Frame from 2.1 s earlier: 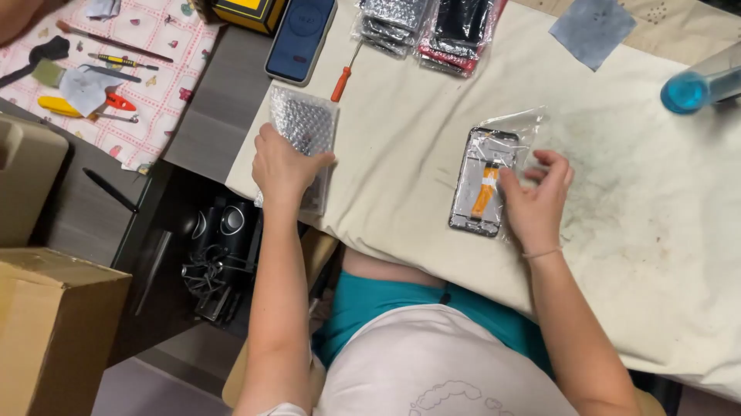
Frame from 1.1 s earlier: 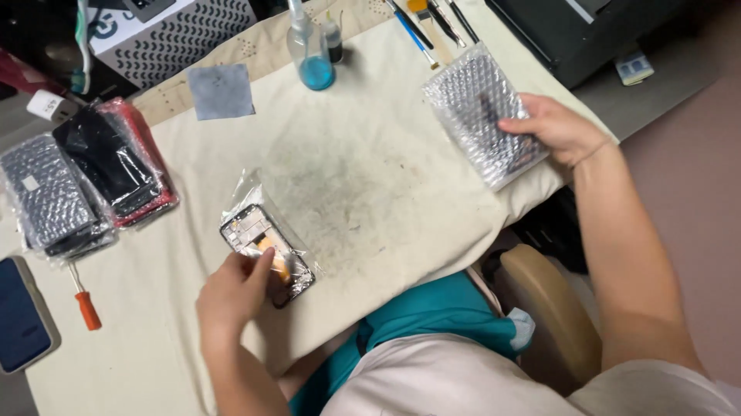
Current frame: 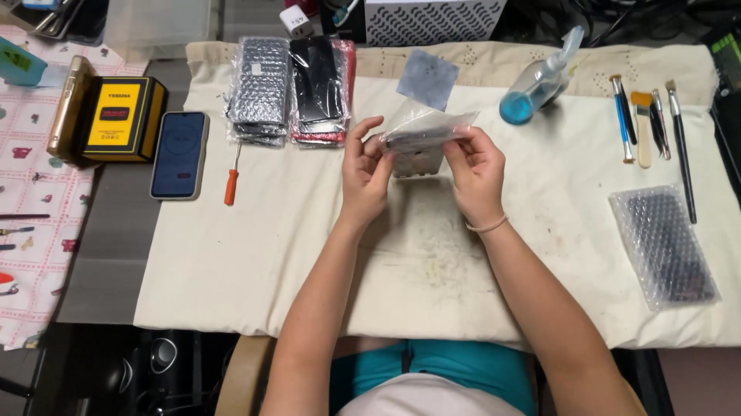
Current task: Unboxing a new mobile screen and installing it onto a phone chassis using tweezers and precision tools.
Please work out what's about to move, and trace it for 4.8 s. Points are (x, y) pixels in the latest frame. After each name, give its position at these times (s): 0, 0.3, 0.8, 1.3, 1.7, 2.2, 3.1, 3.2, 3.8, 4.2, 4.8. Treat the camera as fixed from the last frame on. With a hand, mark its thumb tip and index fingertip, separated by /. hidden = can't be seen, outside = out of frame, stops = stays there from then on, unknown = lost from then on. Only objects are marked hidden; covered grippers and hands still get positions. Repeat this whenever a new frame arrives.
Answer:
phone chassis with orange flex cable: (421, 148) (418, 146) (435, 186) (469, 162) (458, 170) (458, 170) (463, 170) (464, 172) (458, 192) stops
clear plastic sleeve: (426, 129) (416, 146) (429, 179) (374, 194) (271, 223) (240, 242) (246, 216) stops
orange-handled screwdriver: (233, 179) (233, 179) (233, 179) (233, 179) (233, 179) (248, 159) (252, 200) (261, 212) stops
black curved tweezers: (656, 127) (656, 127) (656, 127) (656, 127) (656, 127) (656, 127) (656, 127) (656, 127) (656, 127) (662, 119) outside
left hand: (393, 153)/(377, 122) (394, 164)/(400, 145) (399, 180)/(405, 152) (335, 193)/(331, 180) (224, 240)/(213, 223) (197, 241)/(192, 227) (331, 217)/(309, 194) (388, 215)/(370, 192) (478, 216)/(440, 157) stops
right hand: (449, 141)/(449, 132) (437, 159)/(435, 151) (467, 151)/(467, 136) (512, 140)/(510, 130) (330, 185)/(330, 162) (236, 190)/(243, 185) (467, 195)/(493, 150) (457, 203)/(504, 174) (630, 134)/(627, 127) (633, 143)/(623, 142) outside

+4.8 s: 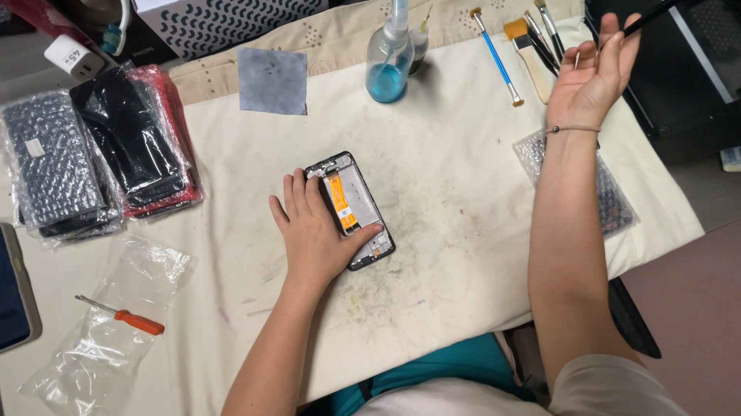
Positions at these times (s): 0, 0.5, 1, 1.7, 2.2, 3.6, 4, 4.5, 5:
black curved tweezers: (643, 21) (595, 40) (614, 53) (543, 38) (507, 49) (252, 186) (323, 219) (327, 221) (334, 228)
black straight tweezers: (544, 49) (544, 49) (547, 58) (594, 102) (597, 87) (381, 192) (373, 216) (368, 214) (366, 212)
slim silver metal tool: (537, 30) (537, 30) (557, 52) (571, 66) (550, 74) (523, 70) stops
left hand: (381, 228)/(313, 177) (380, 229)/(311, 176) (375, 229)/(311, 177) (451, 200)/(413, 145) (544, 30)/(522, 19) (278, 211)/(249, 177) (315, 225)/(315, 217) (312, 226)/(316, 215) (319, 236)/(323, 228)
right hand: (619, 34)/(638, 18) (568, 78)/(577, 67) (583, 76)/(589, 73) (566, 71)/(572, 93) (544, 75)/(559, 97) (386, 191)/(373, 191) (388, 207)/(379, 208) (379, 204)/(374, 209) (380, 204)/(372, 208)

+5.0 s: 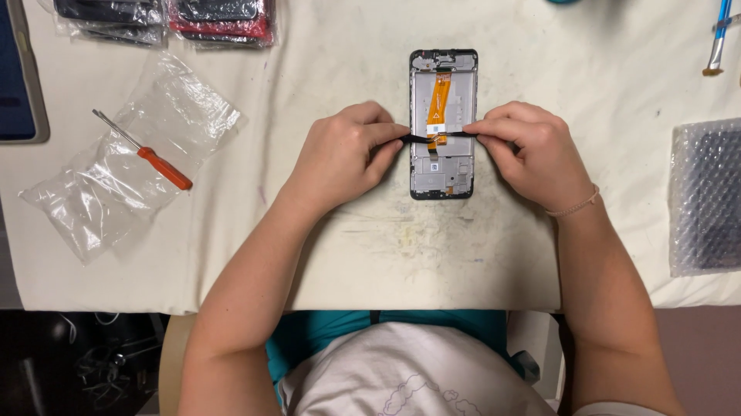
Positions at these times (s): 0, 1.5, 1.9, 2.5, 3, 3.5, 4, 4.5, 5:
black curved tweezers: (412, 139) (453, 157) (526, 144) (532, 96) (539, 118) (487, 136) (468, 151) (468, 145) (468, 138)
black straight tweezers: (461, 134) (441, 146) (412, 115) (413, 146) (420, 142) (420, 142) (422, 144) (434, 141) (391, 140)
left hand: (398, 142)/(405, 134) (447, 173)/(460, 159) (417, 147)/(418, 134) (389, 146)/(401, 140) (400, 146)/(407, 142) (402, 142)/(400, 144) (403, 143)/(401, 149) (405, 142)/(414, 147) (420, 157)/(422, 150)
right hand: (481, 130)/(469, 132) (481, 150)/(476, 141) (560, 124)/(533, 126) (526, 106)/(526, 77) (539, 99)/(538, 92) (455, 129)/(478, 114) (444, 133)/(463, 129) (446, 126)/(466, 125) (448, 128)/(467, 117)

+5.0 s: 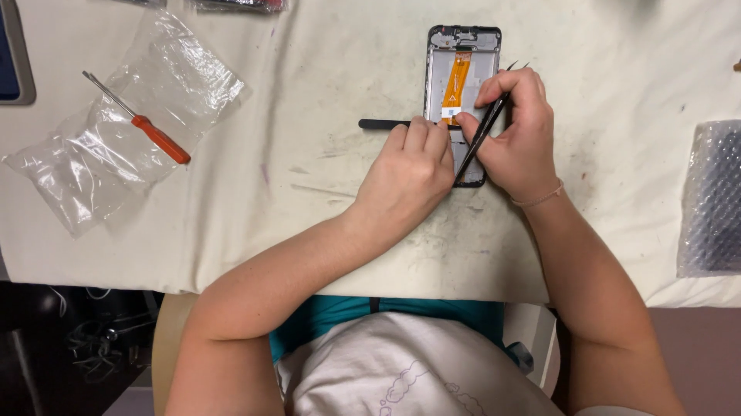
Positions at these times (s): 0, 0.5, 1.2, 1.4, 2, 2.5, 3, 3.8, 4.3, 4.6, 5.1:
phone chassis with orange flex cable: (461, 105) (463, 107) (470, 122) (470, 122) (463, 127) (450, 137) (509, 142) (339, 94) (328, 86) (339, 71) (335, 74)
clear plastic sleeve: (125, 124) (125, 124) (125, 124) (125, 124) (125, 124) (125, 124) (150, 137) (112, 145) (108, 140) (117, 135) (95, 141)
orange-handled screwdriver: (140, 121) (140, 121) (140, 121) (140, 121) (140, 121) (140, 121) (133, 155) (107, 223) (60, 345) stops
black curved tweezers: (486, 125) (502, 122) (558, 101) (536, 90) (528, 97) stops
black straight tweezers: (403, 124) (398, 127) (393, 92) (343, 88) stops
left hand: (435, 143)/(438, 135) (437, 152)/(451, 121) (354, 117)/(387, 102) (475, 332)/(487, 300) outside (260, 242)/(199, 185) (180, 147)/(141, 132) (241, 113)/(202, 87) (231, 90)/(223, 97) (240, 97)/(231, 89) (224, 93)/(235, 94)
right hand: (466, 114)/(488, 103) (484, 96)/(502, 97) (560, 64)/(558, 54) (573, 86)/(561, 30) (439, 148)/(441, 125) (408, 186)/(437, 144) (583, 180)/(562, 147) (388, 85)/(402, 64) (381, 68)/(389, 59) (398, 58)/(407, 54) (387, 66)/(399, 50)

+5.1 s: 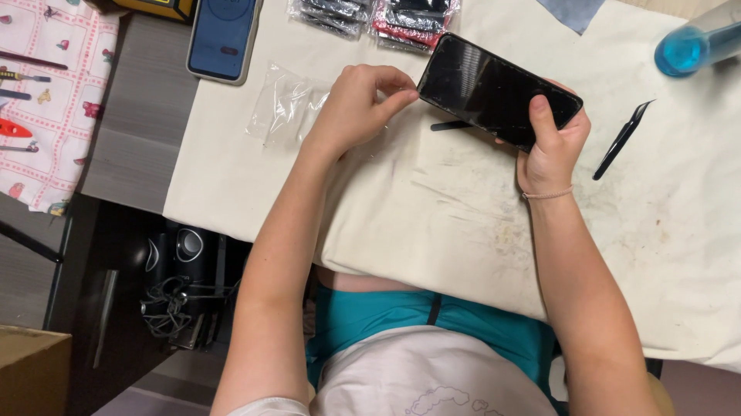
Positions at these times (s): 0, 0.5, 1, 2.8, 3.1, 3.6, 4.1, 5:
phone chassis with orange flex cable: (499, 94) (493, 95) (488, 112) outside (665, 141) (597, 176) (614, 166) outside
clear plastic sleeve: (315, 110) (323, 109) (348, 110) (682, 113) (629, 121) (601, 128) (599, 155) outside
left hand: (414, 94)/(415, 98) (409, 80)/(417, 99) (426, 73)/(430, 29) (719, 87)/outside (649, 104)/(675, 52) (604, 210)/(603, 151) (565, 164)/(542, 175) outside
right hand: (536, 95)/(536, 90) (530, 98)/(533, 89) (519, 108)/(522, 100) (722, 37)/(698, 24) (710, 68)/(723, 44) (622, 140)/(621, 134) outside outside

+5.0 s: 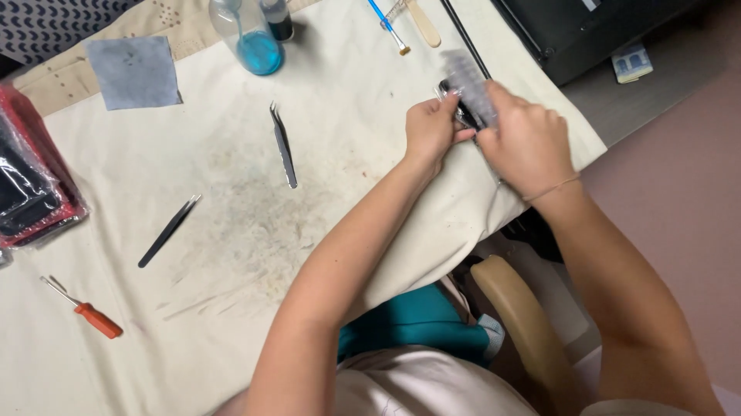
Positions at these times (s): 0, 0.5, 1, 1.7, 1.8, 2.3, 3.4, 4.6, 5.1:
phone chassis with orange flex cable: (459, 106) (465, 119) (471, 131) stops
bubble wrap pouch: (475, 92) (471, 106) (222, 238) (24, 342) stops
orange-handled screwdriver: (86, 310) (86, 310) (86, 310) (86, 310) (86, 310) outside (4, 351) stops
black curved tweezers: (284, 146) (284, 146) (284, 146) (284, 146) (284, 146) (284, 146) (276, 142) (273, 153) (305, 173)
silver-backed replacement screen: hidden (477, 120) (240, 224) (214, 252) (222, 266) (232, 259) (234, 259) (234, 259) (228, 233)
left hand: (446, 90)/(453, 109) (375, 136)/(374, 113) (196, 241)/(218, 232) outside (6, 361)/outside (3, 357)/outside (270, 393)/(226, 336) (280, 388)/(230, 321) (247, 290)/(229, 267)
right hand: (492, 130)/(485, 86) (510, 108)/(498, 82) (253, 226)/(270, 206) (215, 263)/(210, 268) (224, 279)/(212, 285) (264, 253)/(243, 269) (278, 196)/(284, 182) (297, 185)/(284, 166) (299, 194)/(289, 187)

